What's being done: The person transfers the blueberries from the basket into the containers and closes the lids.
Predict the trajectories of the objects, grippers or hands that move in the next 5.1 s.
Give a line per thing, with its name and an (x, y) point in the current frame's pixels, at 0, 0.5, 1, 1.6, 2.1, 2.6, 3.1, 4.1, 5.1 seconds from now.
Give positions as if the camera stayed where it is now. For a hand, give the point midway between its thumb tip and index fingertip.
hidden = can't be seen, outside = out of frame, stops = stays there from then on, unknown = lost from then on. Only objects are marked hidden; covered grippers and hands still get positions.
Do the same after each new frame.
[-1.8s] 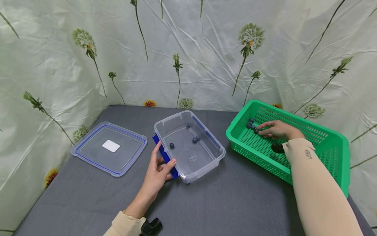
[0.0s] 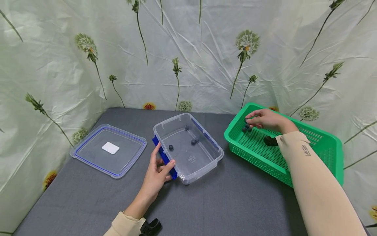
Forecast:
blueberry: (246, 121) (239, 112) (226, 112) (207, 116) (197, 120) (193, 135) stops
right hand: (246, 120) (239, 112) (228, 111) (209, 115) (199, 120) (193, 120) (196, 117) (213, 112) (236, 112)

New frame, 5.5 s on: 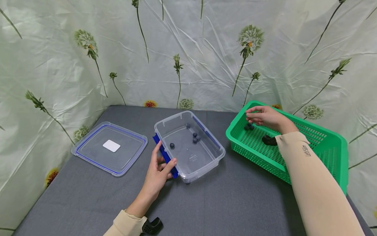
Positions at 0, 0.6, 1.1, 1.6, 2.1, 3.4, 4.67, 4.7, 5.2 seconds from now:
blueberry: hidden hidden hidden hidden (248, 129) (247, 129) (245, 115) (245, 114) (238, 110)
right hand: (246, 114) (248, 122) (247, 126) (247, 128) (246, 130) (246, 129) (245, 115) (245, 115) (238, 110)

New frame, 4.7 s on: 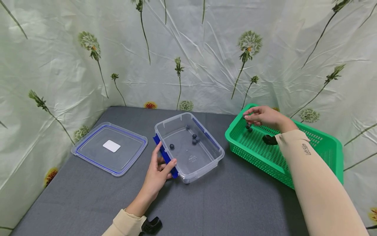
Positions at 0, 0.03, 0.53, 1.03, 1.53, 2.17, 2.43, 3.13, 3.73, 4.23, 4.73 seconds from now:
blueberry: (244, 117) (244, 116) (237, 112) (228, 109) (217, 110) (203, 115) (198, 119) (192, 132) stops
right hand: (244, 117) (244, 117) (237, 112) (227, 109) (216, 110) (201, 115) (195, 117) (195, 117) (205, 113) (217, 111) (227, 111)

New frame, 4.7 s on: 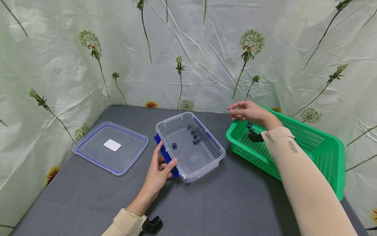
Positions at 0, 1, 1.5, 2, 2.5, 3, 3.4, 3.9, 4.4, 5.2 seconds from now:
blueberry: hidden (251, 130) (251, 130) (251, 130) (251, 130) (252, 131) (252, 131) (251, 130) (248, 122) (243, 114)
right hand: (229, 110) (248, 117) (252, 124) (252, 128) (251, 129) (251, 133) (251, 133) (250, 130) (247, 122) (241, 113)

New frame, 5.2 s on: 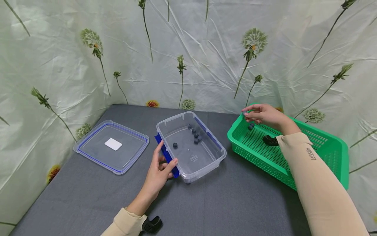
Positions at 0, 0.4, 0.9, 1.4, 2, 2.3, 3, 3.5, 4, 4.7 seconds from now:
blueberry: (244, 114) (235, 112) (225, 115) (216, 117) (205, 118) (199, 119) (189, 130) stops
right hand: (243, 113) (234, 113) (223, 115) (213, 117) (203, 118) (196, 120) (192, 120) (199, 115) (210, 112) (231, 108)

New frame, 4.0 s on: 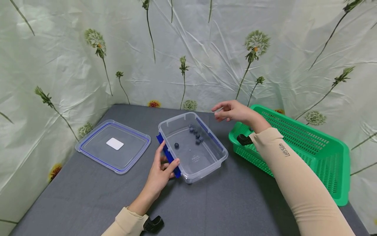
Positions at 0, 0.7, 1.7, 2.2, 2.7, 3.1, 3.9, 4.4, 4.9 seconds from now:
right hand: (212, 113) (233, 109) (249, 117) (250, 123) (251, 128) stops

